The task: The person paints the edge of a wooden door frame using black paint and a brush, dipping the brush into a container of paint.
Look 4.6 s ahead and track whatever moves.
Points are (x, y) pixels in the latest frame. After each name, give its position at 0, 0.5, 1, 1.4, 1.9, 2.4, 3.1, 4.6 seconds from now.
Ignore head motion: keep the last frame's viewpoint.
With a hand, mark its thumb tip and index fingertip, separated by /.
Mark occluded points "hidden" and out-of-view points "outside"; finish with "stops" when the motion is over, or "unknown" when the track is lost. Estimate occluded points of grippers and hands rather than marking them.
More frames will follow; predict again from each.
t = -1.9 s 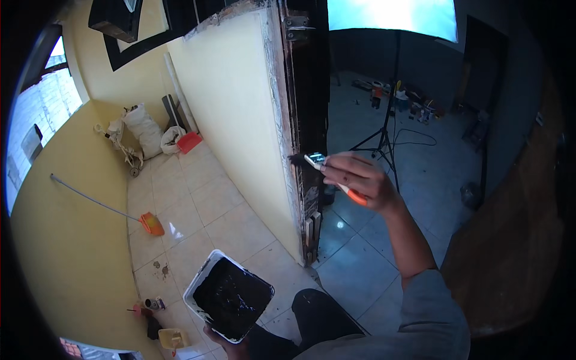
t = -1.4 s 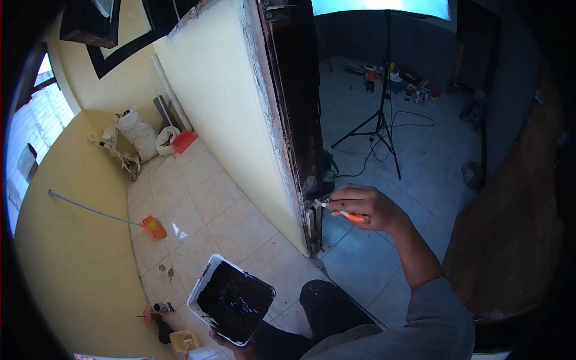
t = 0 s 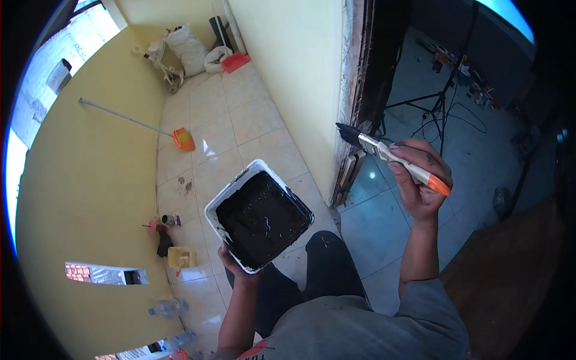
paintbrush with orange-tipped handle: (389, 155) (280, 239) (278, 237) (341, 197) (361, 206) (369, 200) (370, 201) (438, 10)
square white paint container: (259, 217) (276, 229) (272, 229) (278, 216) (273, 205) (272, 201) (271, 196) (268, 196)
left hand: (221, 243)/(239, 219) (248, 252)/(272, 229) (247, 249)/(267, 229) (251, 240)/(271, 219) (250, 233)/(268, 208) unknown
right hand: (382, 167)/(385, 154) (275, 242)/(281, 238) (275, 241)/(276, 237) (356, 186)/(346, 189) (369, 198)/(365, 199) (378, 195)/(375, 194) (378, 213)/(377, 203) (441, 13)/(442, 17)

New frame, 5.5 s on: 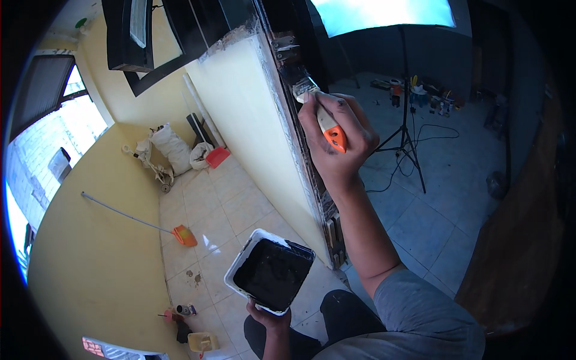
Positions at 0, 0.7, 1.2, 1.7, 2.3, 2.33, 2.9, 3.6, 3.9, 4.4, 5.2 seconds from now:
paintbrush with orange-tipped handle: (312, 104) (307, 110) (310, 129) (303, 122) (310, 136) (308, 136) (316, 164) (327, 163) (320, 172) (323, 181) (336, 192)
right hand: (312, 103)/(319, 100) (298, 110)/(306, 102) (301, 127)/(310, 116) (301, 129)/(307, 119) (305, 138)/(311, 132) (305, 140)/(311, 135) (311, 164)/(316, 160) (324, 158)/(328, 157) (315, 168)/(322, 166) (317, 179)/(322, 177) (331, 188)/(338, 185)

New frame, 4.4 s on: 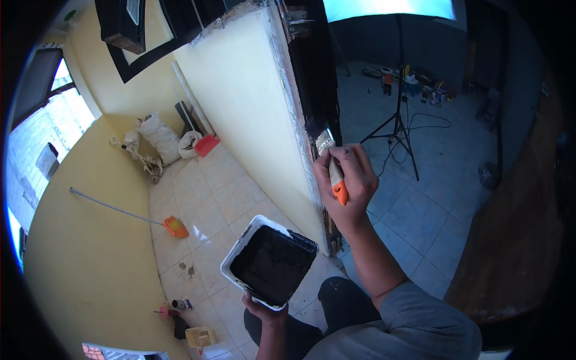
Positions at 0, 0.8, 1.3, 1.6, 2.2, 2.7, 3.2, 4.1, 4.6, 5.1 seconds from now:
paintbrush with orange-tipped handle: (330, 157) (343, 169) (334, 148) (337, 145) (338, 140) (338, 121) (351, 157) (340, 135) (342, 202) (342, 106)
right hand: (324, 154)/(330, 152) (337, 165)/(345, 161) (338, 150)/(346, 148) (336, 148)/(343, 145) (334, 143)/(341, 139) (339, 125)/(344, 127) (347, 152)/(351, 156) (336, 130)/(343, 139) (340, 198)/(345, 200) (341, 107)/(347, 115)

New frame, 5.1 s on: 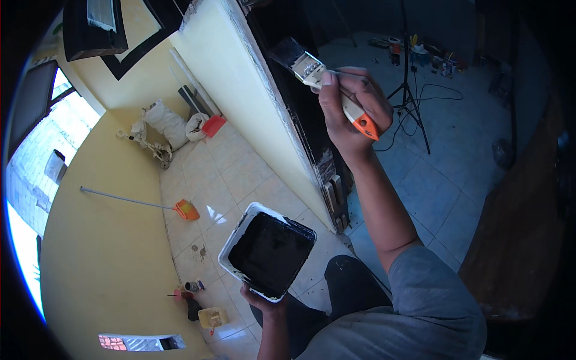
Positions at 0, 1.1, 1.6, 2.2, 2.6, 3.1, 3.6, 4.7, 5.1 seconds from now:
paintbrush with orange-tipped handle: (322, 83) (351, 187) (330, 112) (319, 150) (318, 142) (320, 164) (304, 91) (265, 22) (276, 10)
left hand: (243, 282)/(254, 258) (239, 283)/(251, 260) (241, 282)/(254, 259) (247, 282)/(258, 258) (250, 282)/(264, 260) stops
right hand: (321, 84)/(329, 93) (351, 179)/(352, 184) (328, 112)/(334, 117) (317, 152)/(318, 149) (316, 149)/(315, 146) (320, 163)/(320, 164) (300, 86)/(300, 84) (259, 17)/(265, 19) outside/(277, 4)

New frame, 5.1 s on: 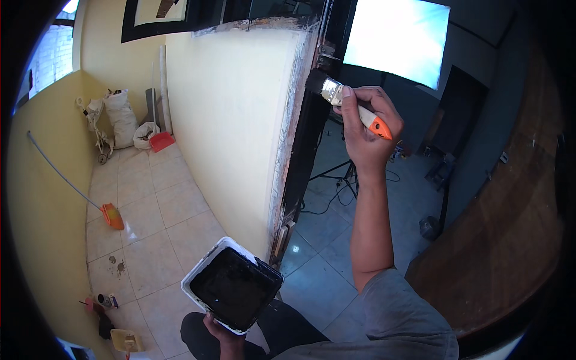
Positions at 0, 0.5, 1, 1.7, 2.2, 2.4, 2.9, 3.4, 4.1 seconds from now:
paintbrush with orange-tipped handle: (346, 102) (358, 101) (354, 97) (341, 93) (350, 101) (362, 102) (363, 99) (378, 100) (339, 119)
right hand: (347, 92)/(348, 98) (357, 87)/(357, 94) (351, 84)/(354, 92) (339, 83)/(344, 89) (352, 90)/(353, 97) (362, 89)/(360, 97) (370, 91)/(366, 95) (380, 90)/(376, 93) (339, 109)/(344, 114)

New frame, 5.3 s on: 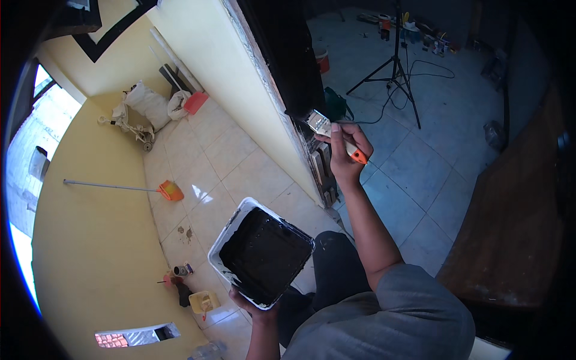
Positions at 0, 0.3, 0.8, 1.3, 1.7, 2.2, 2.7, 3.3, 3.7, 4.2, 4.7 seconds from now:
paintbrush with orange-tipped handle: (328, 132) (344, 157) (341, 101) (354, 143) (344, 121) (361, 53) (358, 139) (353, 125) (344, 105) (347, 127) (345, 135)
square white paint container: (261, 253) (255, 261) (253, 264) (251, 263) (250, 258) (244, 253) (247, 250) (251, 251) stops
left hand: (230, 286)/(246, 259) (224, 295)/(237, 267) (225, 301)/(234, 270) (224, 299)/(231, 269) (225, 295)/(232, 264) (219, 287)/(228, 263) (219, 284)/(229, 259) (223, 286)/(232, 256) (225, 282)/(236, 253) (222, 280)/(233, 258) (222, 281)/(233, 252)
right hand: (336, 126)/(334, 129) (348, 146)/(344, 154) (352, 95)/(344, 100) (356, 135)/(354, 142) (344, 113)/(347, 122) (362, 44)/(360, 53) (358, 127)/(355, 133) (357, 121)/(356, 126) (346, 106)/(349, 104) (343, 122)/(346, 120) (340, 133)/(344, 130)

